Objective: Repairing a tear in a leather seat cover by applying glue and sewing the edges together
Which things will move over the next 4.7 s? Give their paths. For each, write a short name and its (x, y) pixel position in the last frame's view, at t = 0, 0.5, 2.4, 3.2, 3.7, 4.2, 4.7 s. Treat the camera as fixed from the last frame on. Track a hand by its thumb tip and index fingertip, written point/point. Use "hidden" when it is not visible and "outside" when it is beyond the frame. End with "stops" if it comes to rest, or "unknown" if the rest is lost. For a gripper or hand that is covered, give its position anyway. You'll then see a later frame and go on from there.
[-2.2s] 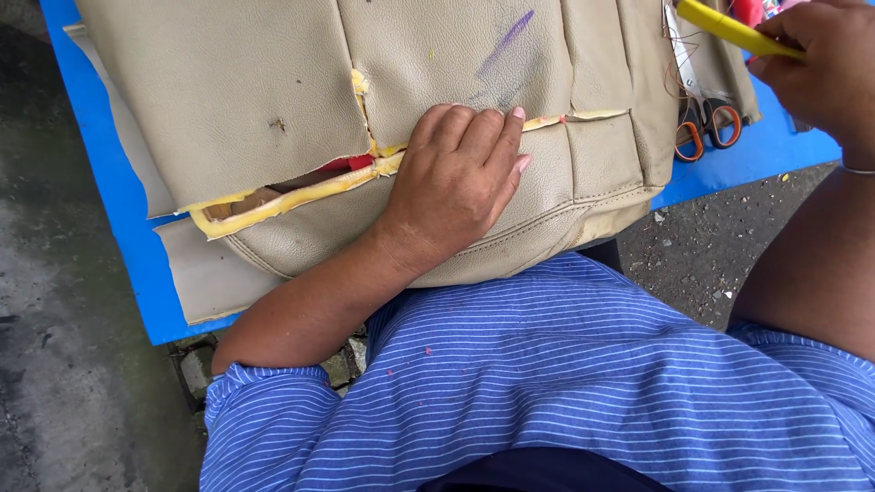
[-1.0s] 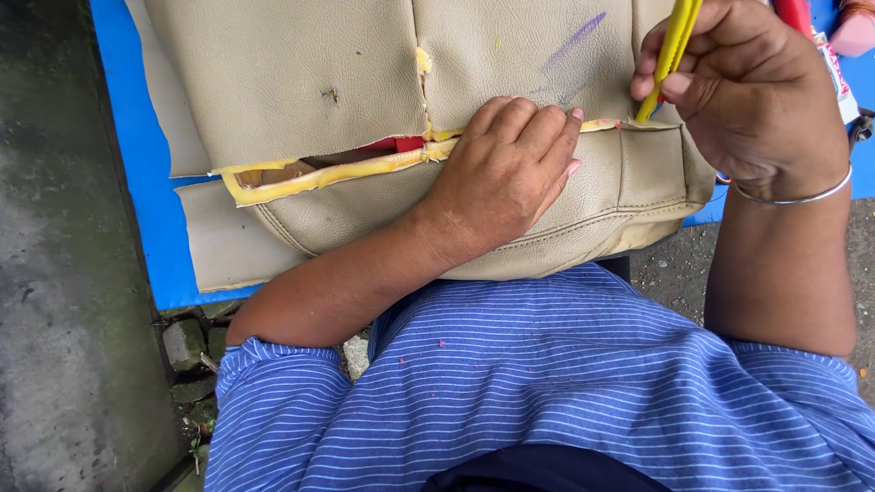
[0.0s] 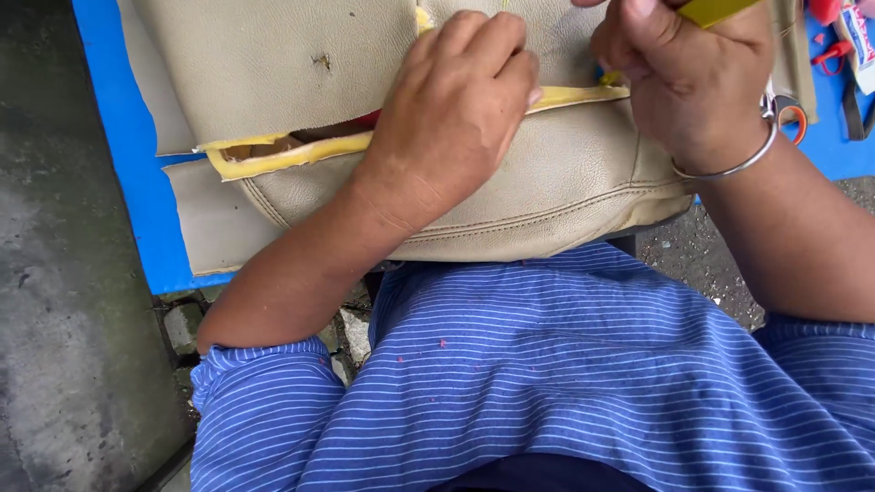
yellow plastic hand tool: (684, 27) (589, 49) (439, 69) (439, 87) (534, 51) (519, 75) (631, 44)
left hand: (541, 99)/(519, 90) (503, 110)/(492, 104) (472, 146)/(408, 69) (465, 144)/(408, 76) (464, 145)/(409, 77) (479, 152)/(461, 97) (480, 153)/(460, 99)
right hand: (641, 1)/(614, 21) (543, 20)/(518, 51) (494, 26)/(520, 59) (410, 83)/(440, 114) (468, 55)/(492, 91) outside/(538, 36) outside/(607, 34)

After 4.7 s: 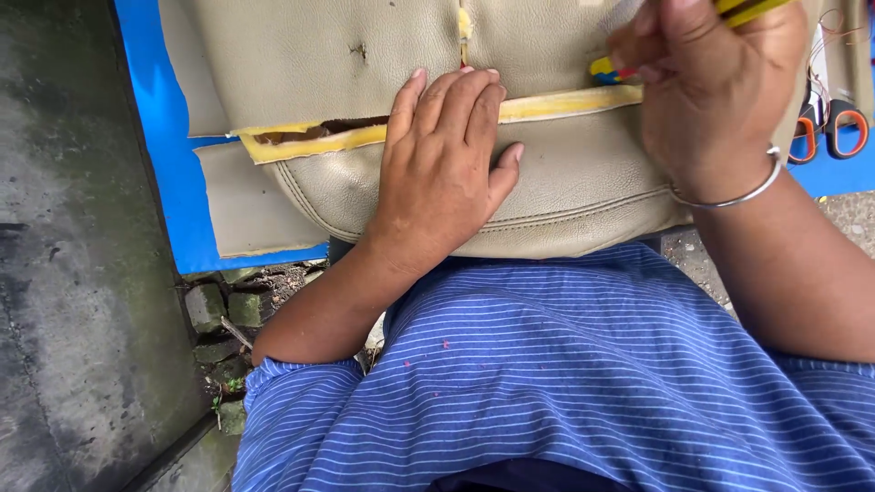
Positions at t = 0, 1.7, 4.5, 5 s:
yellow plastic hand tool: (690, 33) (452, 61) hidden hidden
left hand: (516, 144)/(500, 86) (375, 93)/(392, 65) (251, 88)/(247, 72) (261, 86)/(248, 66)
right hand: outside/(664, 22) outside/(504, 19) unknown

